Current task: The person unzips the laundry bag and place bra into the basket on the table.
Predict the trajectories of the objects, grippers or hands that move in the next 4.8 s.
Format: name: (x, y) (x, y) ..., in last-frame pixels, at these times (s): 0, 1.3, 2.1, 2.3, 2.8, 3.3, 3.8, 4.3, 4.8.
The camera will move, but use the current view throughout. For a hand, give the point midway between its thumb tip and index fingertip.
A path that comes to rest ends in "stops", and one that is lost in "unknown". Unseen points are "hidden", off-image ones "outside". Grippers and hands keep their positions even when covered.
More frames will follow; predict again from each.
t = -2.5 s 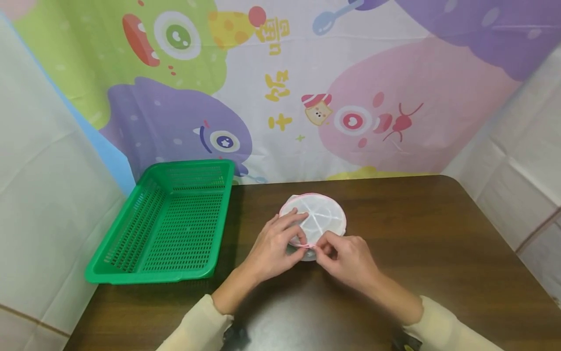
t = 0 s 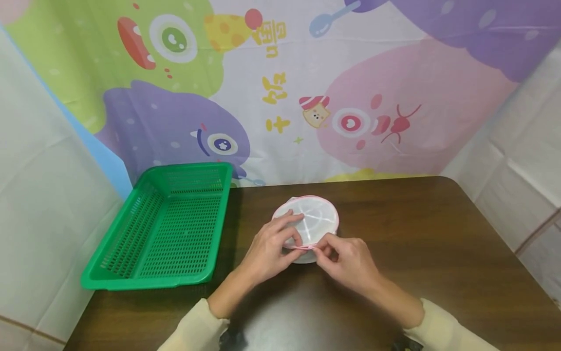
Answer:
left hand: (298, 245) (297, 244) (297, 243) (295, 243) (297, 244) (289, 238) stops
right hand: (314, 248) (311, 249) (309, 249) (309, 249) (311, 248) (322, 243) (328, 234) (325, 232) (322, 234)

